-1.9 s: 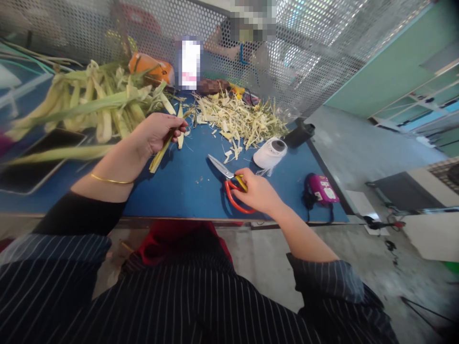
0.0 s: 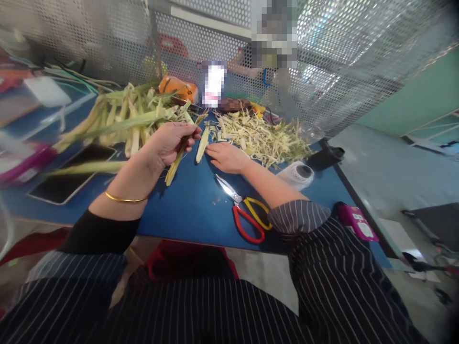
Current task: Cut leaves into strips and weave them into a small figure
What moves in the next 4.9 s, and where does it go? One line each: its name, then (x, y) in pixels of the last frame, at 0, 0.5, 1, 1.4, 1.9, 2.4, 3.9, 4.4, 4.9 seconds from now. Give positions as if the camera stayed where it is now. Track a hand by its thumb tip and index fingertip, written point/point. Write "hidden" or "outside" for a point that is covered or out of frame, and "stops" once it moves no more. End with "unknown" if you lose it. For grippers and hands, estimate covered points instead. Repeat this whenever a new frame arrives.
bundle of thin green leaf strips: (183, 150) (183, 150) (188, 158) (203, 173) (208, 168) (207, 168) (203, 167) (208, 156) (207, 159)
left hand: (195, 129)/(198, 133) (198, 130)/(199, 133) (209, 141)/(209, 145) (223, 160)/(224, 166) (226, 160)/(227, 163) (223, 160)/(224, 167) (221, 172)/(218, 176) (222, 153)/(223, 158) (223, 157)/(222, 163)
right hand: (212, 161)/(204, 152) (209, 149)/(206, 139) (228, 136)/(223, 133) (222, 167)/(223, 168) (236, 160)/(237, 166) (240, 159)/(240, 165) (238, 164)/(234, 169) (234, 164)/(234, 170) (248, 156)/(246, 162)

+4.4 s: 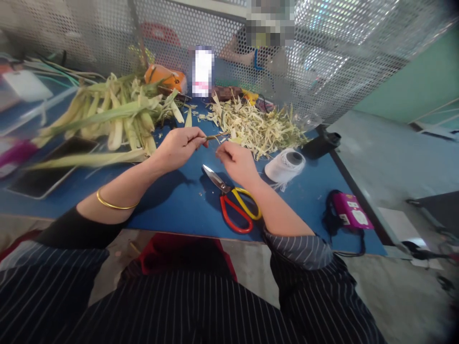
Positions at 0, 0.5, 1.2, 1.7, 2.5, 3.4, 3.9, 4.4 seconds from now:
bundle of thin green leaf strips: (190, 144) (190, 149) (185, 145) (185, 149) (189, 158) (187, 152) (182, 153) (191, 146)
left hand: (204, 141)/(207, 147) (206, 145)/(207, 152) (199, 147)/(203, 150) (201, 147)/(203, 151) (208, 169)/(208, 176) (202, 145)/(206, 149) (205, 163)/(207, 169) (203, 143)/(207, 148)
right hand: (219, 153)/(220, 159) (234, 144)/(233, 150) (216, 156)/(213, 162) (210, 160)/(207, 166) (217, 159)/(215, 165) (209, 163)/(206, 171) (218, 152)/(222, 160) (219, 148)/(219, 155)

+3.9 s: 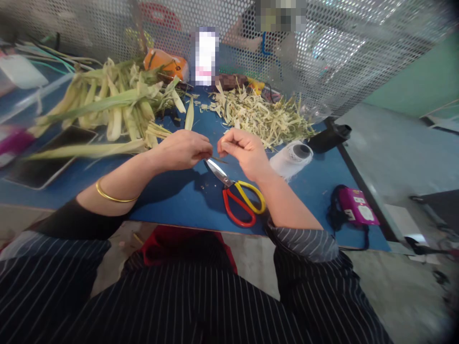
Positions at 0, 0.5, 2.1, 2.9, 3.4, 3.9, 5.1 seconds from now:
bundle of thin green leaf strips: (184, 144) (192, 137) (193, 158) (197, 160) (200, 160) (201, 161) (196, 171)
left hand: (207, 155)/(209, 161) (206, 133)/(209, 139) (212, 143)/(216, 141) (213, 142)/(218, 143) (214, 141)/(216, 142) (215, 142)/(217, 145) (214, 150)/(212, 153)
right hand: (222, 143)/(225, 152) (223, 139)/(222, 146) (229, 136)/(227, 144) (226, 134)/(223, 145) (210, 149)/(208, 151) (217, 146)/(220, 151) (220, 148)/(220, 153)

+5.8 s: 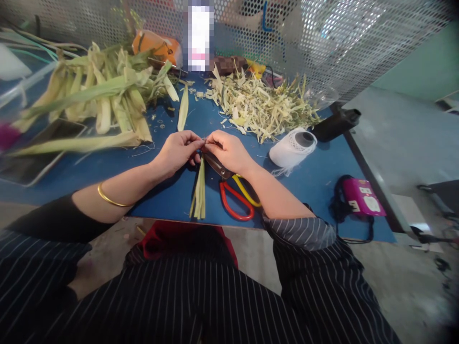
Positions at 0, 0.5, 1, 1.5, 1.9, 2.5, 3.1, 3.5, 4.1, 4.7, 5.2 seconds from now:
bundle of thin green leaf strips: (201, 177) (200, 179) (199, 183) (197, 179) (196, 177) (195, 175) (187, 175) (183, 176) (183, 165) (179, 166) (186, 171)
left hand: (205, 143)/(204, 147) (207, 150)/(208, 152) (209, 160)/(211, 166) (213, 151)/(208, 158) (212, 149)/(209, 152) (209, 153)/(205, 150) (199, 150)/(205, 149) (198, 148)/(205, 149) (200, 137)/(195, 140) (195, 138)/(191, 141) (203, 135)/(196, 136)
right hand: (207, 146)/(209, 151) (207, 141)/(211, 148) (202, 139)/(211, 148) (210, 147)/(211, 146) (211, 149)/(214, 153) (214, 143)/(211, 142) (210, 149)/(207, 145) (209, 152)/(204, 150) (210, 143)/(210, 145) (205, 146)/(207, 149) (206, 144)/(211, 148)

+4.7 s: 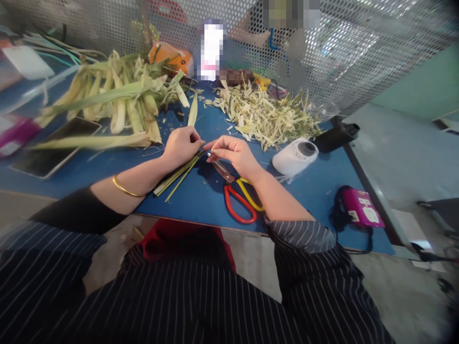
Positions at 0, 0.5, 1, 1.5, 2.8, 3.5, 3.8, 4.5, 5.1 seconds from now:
bundle of thin green leaf strips: (186, 167) (193, 173) (191, 174) (194, 175) (193, 178) (193, 177) (193, 177) (187, 173) (191, 172)
left hand: (203, 142)/(199, 145) (211, 140)/(204, 140) (209, 144)/(203, 145) (215, 146)/(210, 149) (215, 151)/(214, 153) (214, 151)/(212, 149) (213, 152)/(211, 149) (207, 149)/(210, 148) (211, 147)/(211, 147)
right hand: (213, 150)/(214, 153) (214, 148)/(219, 152) (214, 153)/(218, 155) (215, 148)/(217, 151) (215, 152)/(218, 154) (215, 158)/(218, 161) (221, 147)/(218, 139) (217, 151)/(212, 146) (215, 148)/(215, 149)

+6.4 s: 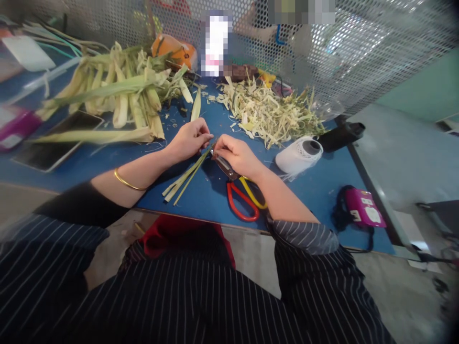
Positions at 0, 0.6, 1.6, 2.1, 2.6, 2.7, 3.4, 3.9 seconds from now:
bundle of thin green leaf strips: (191, 170) (199, 159) (196, 147) (197, 151) (194, 147) (193, 147) (197, 146) (192, 131)
left hand: (213, 136)/(208, 137) (215, 130)/(212, 145) (222, 144)/(223, 146) (220, 136)/(221, 140) (212, 141)/(215, 122) (212, 143)/(215, 119) (215, 142)/(215, 121) (211, 129)/(206, 125)
right hand: (217, 151)/(218, 155) (230, 137)/(229, 140) (231, 129)/(231, 133) (229, 129)/(227, 133) (223, 140)/(219, 129) (220, 141)/(218, 132) (225, 133)/(224, 137) (234, 126)/(232, 133)

